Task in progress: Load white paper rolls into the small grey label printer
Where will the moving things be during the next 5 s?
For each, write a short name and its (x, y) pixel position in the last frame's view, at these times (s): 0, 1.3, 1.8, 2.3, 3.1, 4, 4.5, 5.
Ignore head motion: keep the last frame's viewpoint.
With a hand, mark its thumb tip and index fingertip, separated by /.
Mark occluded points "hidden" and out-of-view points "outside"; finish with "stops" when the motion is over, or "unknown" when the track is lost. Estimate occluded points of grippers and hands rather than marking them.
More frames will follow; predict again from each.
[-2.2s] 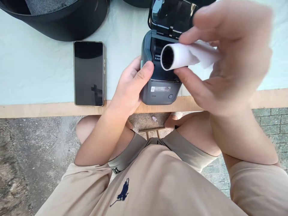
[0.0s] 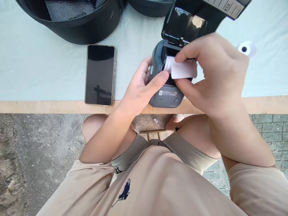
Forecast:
small grey label printer: (166, 81) (174, 76) (173, 76) (171, 76) (170, 72) (170, 75) (165, 72) (167, 71)
thin white paper roll with wide black core: (180, 67) (174, 77) (169, 97) (166, 97) (164, 92) (171, 75) (258, 30) (206, 61)
left hand: (168, 69)/(167, 59) (169, 92)/(164, 55) (166, 86)/(163, 57) (162, 64)/(170, 65) (143, 54)/(158, 67) (162, 64)/(172, 57) (142, 55)/(165, 59) (145, 55)/(166, 58)
right hand: (184, 68)/(175, 66) (207, 48)/(202, 18) (180, 81)/(180, 49) (172, 83)/(176, 47) (182, 77)/(193, 27) (177, 78)/(169, 63) (238, 30)/(229, 37) (186, 76)/(202, 57)

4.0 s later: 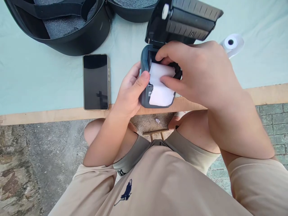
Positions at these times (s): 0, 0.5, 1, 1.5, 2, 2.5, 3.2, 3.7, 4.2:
thin white paper roll with wide black core: (161, 76) (233, 25) (193, 58) (190, 66) stops
thick white paper roll with narrow core: (231, 46) (231, 46) (231, 46) (231, 46) (241, 34) (206, 48) (155, 69) (157, 74) (160, 77)
left hand: (148, 66)/(158, 59) (131, 60)/(153, 61) (133, 60)/(154, 60) (133, 59)/(153, 64) (136, 60)/(155, 61) (143, 63)/(155, 60) (147, 65)/(152, 61) (155, 76)/(150, 62) (159, 89)/(149, 58)
right hand: (167, 78)/(158, 64) (214, 27)/(209, 34) (177, 75)/(189, 55) (215, 55)/(251, 9) (224, 50)/outside unknown

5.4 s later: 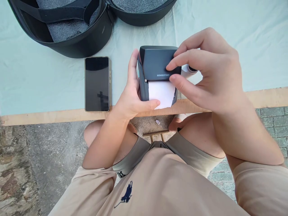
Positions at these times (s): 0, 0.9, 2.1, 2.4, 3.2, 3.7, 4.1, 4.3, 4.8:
small grey label printer: (158, 75) (160, 81) (162, 79) stops
thick white paper roll with narrow core: (161, 93) hidden (160, 100) (162, 79) (165, 81) (258, 24) (238, 42) (230, 45) (220, 53)
right hand: (174, 76)/(168, 70) (168, 89)/(161, 69) (169, 91)/(167, 58) unknown

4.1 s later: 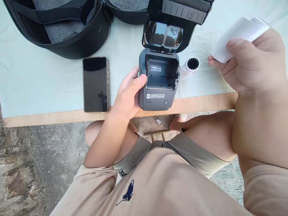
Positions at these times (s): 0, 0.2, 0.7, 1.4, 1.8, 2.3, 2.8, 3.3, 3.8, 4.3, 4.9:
small grey label printer: (159, 78) (159, 78) (159, 78) (158, 78) (153, 80) (151, 81) (155, 81) (155, 82) (152, 80) (154, 79) (153, 77)
thin white paper roll with wide black core: (189, 67) (189, 67) (189, 67) (206, 53) (166, 73) (159, 85) (165, 70) (159, 69) (152, 77) (157, 79) (157, 89)
thick white paper roll with narrow core: (238, 38) (230, 42) (220, 51) stops
left hand: (145, 72)/(153, 72) (145, 72)/(153, 72) (145, 72)/(153, 72) (145, 72)/(153, 69) (139, 69)/(151, 68) (138, 70)/(151, 70) (147, 73)/(151, 65) (146, 72)/(151, 66) (141, 71)/(149, 67) (156, 90)/(144, 61) (157, 94)/(125, 50)
right hand: (219, 48)/(232, 37) (210, 60)/(227, 38) (200, 74)/(208, 37) (202, 52)/(200, 34) (168, 83)/(161, 56) (154, 87)/(144, 75) (166, 71)/(160, 62) (159, 76)/(159, 67) (163, 84)/(159, 90) unknown

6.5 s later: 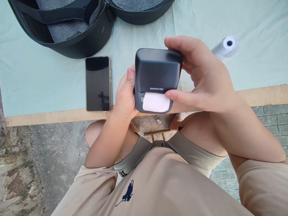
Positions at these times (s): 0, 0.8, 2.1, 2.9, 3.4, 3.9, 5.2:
thin white paper roll with wide black core: (156, 102) (157, 77) (160, 81) (204, 43) (186, 60) (185, 64) (185, 64)
thick white paper roll with narrow core: (226, 47) (226, 47) (226, 47) (226, 47) (226, 47) (226, 47) (190, 49)
left hand: (131, 65)/(151, 66) (142, 68)/(152, 62) (148, 71)/(152, 60) (115, 67)/(149, 68) (121, 65)/(151, 73) (126, 63)/(154, 70) (146, 71)/(150, 58)
right hand: (167, 96)/(163, 43) (194, 47)/(172, 53) (161, 87)/(152, 78) (201, 37)/(207, 25) (180, 74)/(182, 56) (227, 42)/(253, 5) (181, 66)/(207, 4)

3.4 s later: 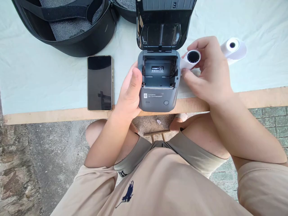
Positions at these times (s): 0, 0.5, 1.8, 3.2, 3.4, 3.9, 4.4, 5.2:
thick white paper roll with narrow core: (232, 49) (232, 49) (196, 49) (158, 78) (157, 80) (162, 84) (163, 85) (163, 100)
left hand: (125, 64)/(154, 72) (131, 62)/(158, 70) (151, 70)/(154, 58) (153, 73)/(155, 59) (156, 77)/(154, 60) (159, 85)/(153, 62) (161, 98)/(152, 58) (159, 103)/(152, 62)
right hand: (182, 74)/(185, 56) (231, 44)/(258, 7) (186, 66)/(215, 5) (165, 83)/(164, 90) (166, 92)/(163, 94) (166, 92)/(163, 79) unknown

